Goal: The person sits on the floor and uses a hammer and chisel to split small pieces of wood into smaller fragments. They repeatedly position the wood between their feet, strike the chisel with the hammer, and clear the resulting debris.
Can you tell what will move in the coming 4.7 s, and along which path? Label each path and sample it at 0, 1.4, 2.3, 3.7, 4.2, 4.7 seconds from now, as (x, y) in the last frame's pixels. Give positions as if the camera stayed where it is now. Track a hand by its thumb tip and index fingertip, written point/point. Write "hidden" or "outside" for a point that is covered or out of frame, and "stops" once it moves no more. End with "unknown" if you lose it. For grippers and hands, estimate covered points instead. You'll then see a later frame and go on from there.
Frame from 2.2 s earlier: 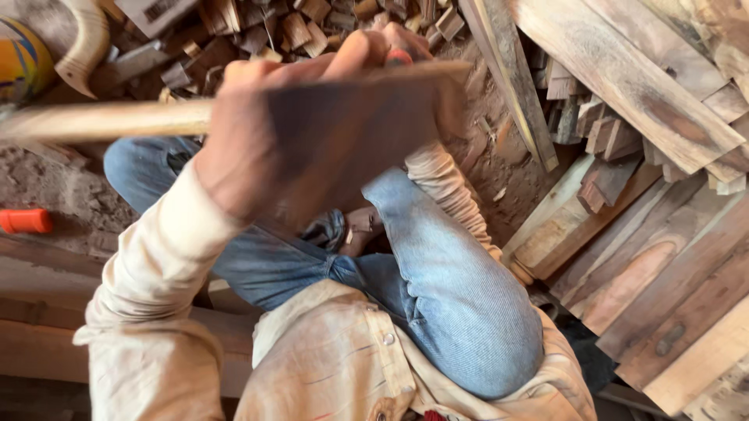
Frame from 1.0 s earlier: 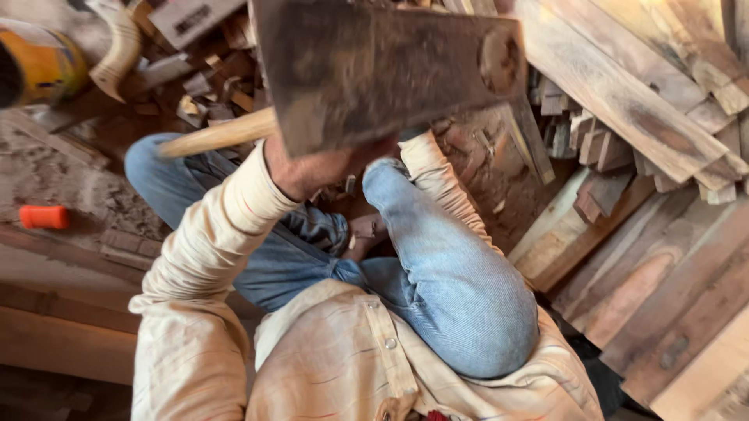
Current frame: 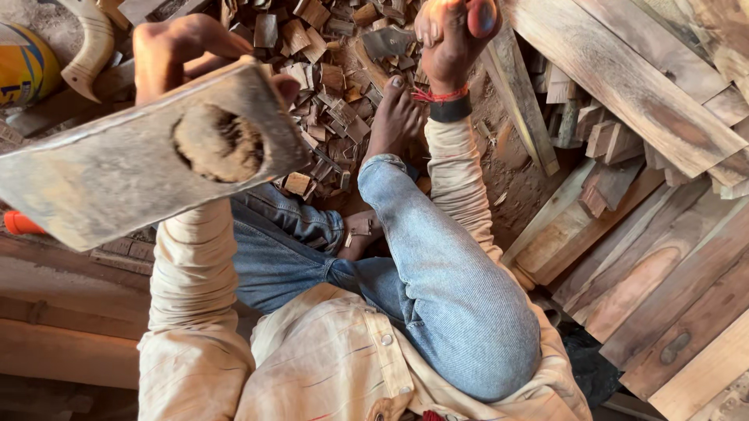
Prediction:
adze-style hammer with wooden handle: (152, 158) (164, 169) (144, 88) (394, 14) (354, 5) (160, 88)
wide chisel with orange handle: (427, 32) (411, 32) (412, 29) hidden outside (453, 47)
left hand: (296, 86)/(229, 44) (273, 89)/(217, 37) (296, 84)/(242, 9) (360, 69)/(366, 37) (344, 62)/(342, 40) (255, 41)/outside
right hand: (453, 6)/(446, 26) outside/(453, 31) (402, 2)/outside (357, 3)/(377, 4) outside (468, 57)/(474, 57)

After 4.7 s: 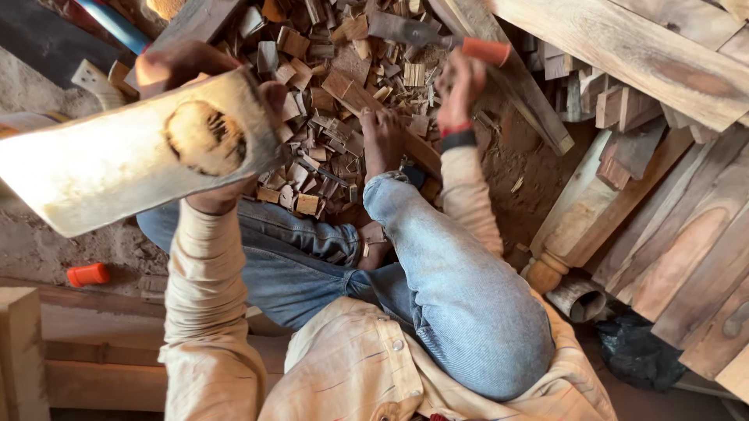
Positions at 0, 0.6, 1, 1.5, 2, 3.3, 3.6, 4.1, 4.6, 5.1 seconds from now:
adze-style hammer with wooden handle: (146, 152) (165, 164) (136, 179) (140, 197) (116, 220) (102, 231) (102, 216) (92, 219) (132, 204) (47, 135)
wide chisel with orange handle: (439, 41) (440, 45) (440, 45) (440, 45) (440, 45) hidden (391, 35) (375, 39) (368, 32) (347, 43)
long narrow wooden strip: (410, 143) (412, 100) (544, 84) (432, 112) (427, 118) (464, 144) stops
left hand: (221, 92)/(224, 53) (172, 95)/(196, 84) (138, 105)/(150, 108) (124, 123)/(147, 126) (220, 154)/(154, 131) (167, 153)/(148, 160) (226, 119)/(140, 122) (216, 131)/(127, 132) (258, 95)/(236, 93) (197, 97)/(178, 82)
right hand: (456, 47)/(465, 45) (429, 131)/(437, 105) (351, 120)/(357, 108) (386, 126)/(386, 112) (443, 133)/(442, 109) unknown

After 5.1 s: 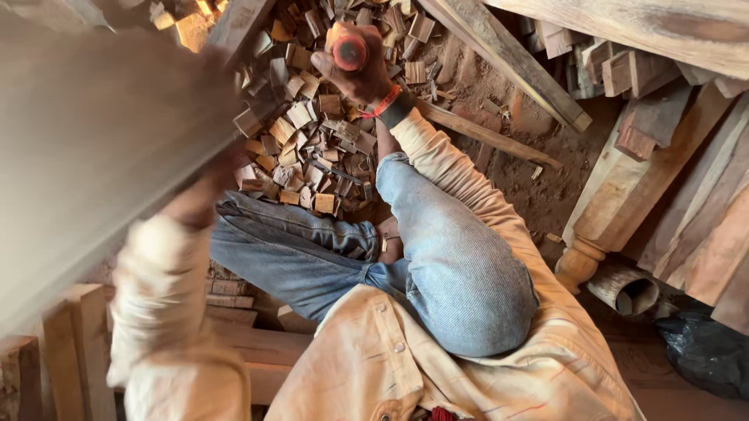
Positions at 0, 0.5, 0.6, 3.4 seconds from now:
adze-style hammer with wooden handle: (99, 140) (84, 86) (284, 54) (128, 166)
left hand: (211, 103)/(196, 92) (257, 90)/(241, 83) (277, 89)/(275, 82) (256, 117)/(224, 83)

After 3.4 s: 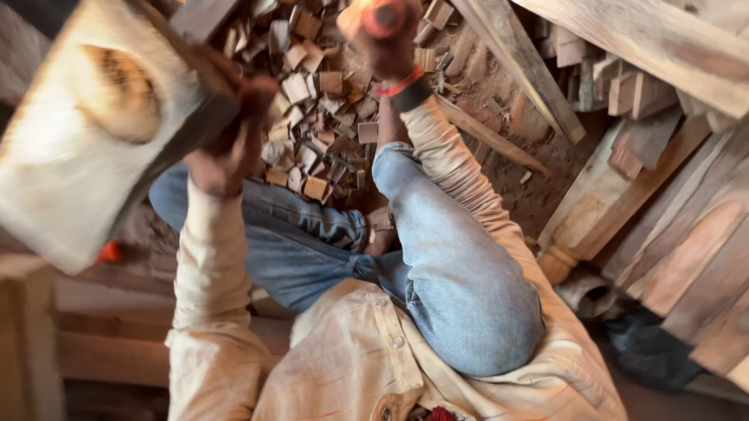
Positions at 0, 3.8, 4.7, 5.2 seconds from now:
adze-style hammer with wooden handle: (105, 129) (105, 106) outside outside
left hand: (260, 88)/(228, 45) (265, 90)/(250, 73) (314, 32)/(309, 4) (327, 49)/(318, 23)

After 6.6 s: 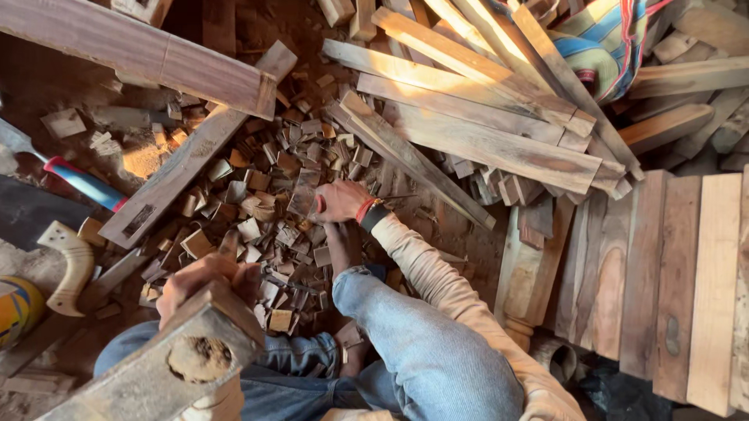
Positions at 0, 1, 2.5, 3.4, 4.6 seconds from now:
adze-style hammer with wooden handle: (176, 368) (210, 354) (106, 391) (144, 383) (297, 197)
wide chisel with orange handle: (318, 202) (315, 199) (357, 136) (333, 168) hidden
left hand: (250, 268)/(244, 255) (263, 270)/(254, 279) (198, 270)/(174, 295) (234, 255)/(220, 293) (293, 238)/(283, 221)
right hand: (317, 217)/(328, 205) (310, 209)/(319, 196) (341, 142)/(342, 133) (326, 141)/(338, 149) (290, 184)/(298, 184)

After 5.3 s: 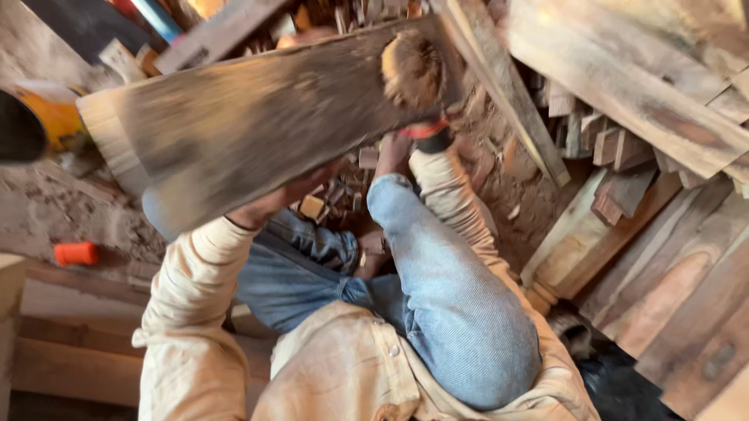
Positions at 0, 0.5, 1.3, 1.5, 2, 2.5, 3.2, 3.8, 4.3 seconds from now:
adze-style hammer with wooden handle: (275, 123) (233, 187) (370, 90) (361, 68) (366, 83) (303, 83) (368, 94) (354, 96) (375, 86)
wide chisel with orange handle: hidden (393, 59) (403, 48) (405, 46) (412, 39) (422, 86) hidden hidden hidden
left hand: (330, 134)/(324, 114) (313, 113)/(300, 83) (332, 104)/(337, 51) (330, 121)/(333, 75) (342, 128)/(333, 108) (319, 104)/(308, 77) (344, 130)/(333, 108) (346, 134)/(330, 124) (340, 115)/(339, 93)
right hand: (394, 37)/(404, 38) (376, 36)/(385, 38) (355, 72)/(363, 69) (356, 58)/(363, 56) (389, 56)/(395, 57) (396, 75)/(407, 76) (362, 78)/(372, 65) (378, 72)/(388, 60) (360, 73)/(368, 61)

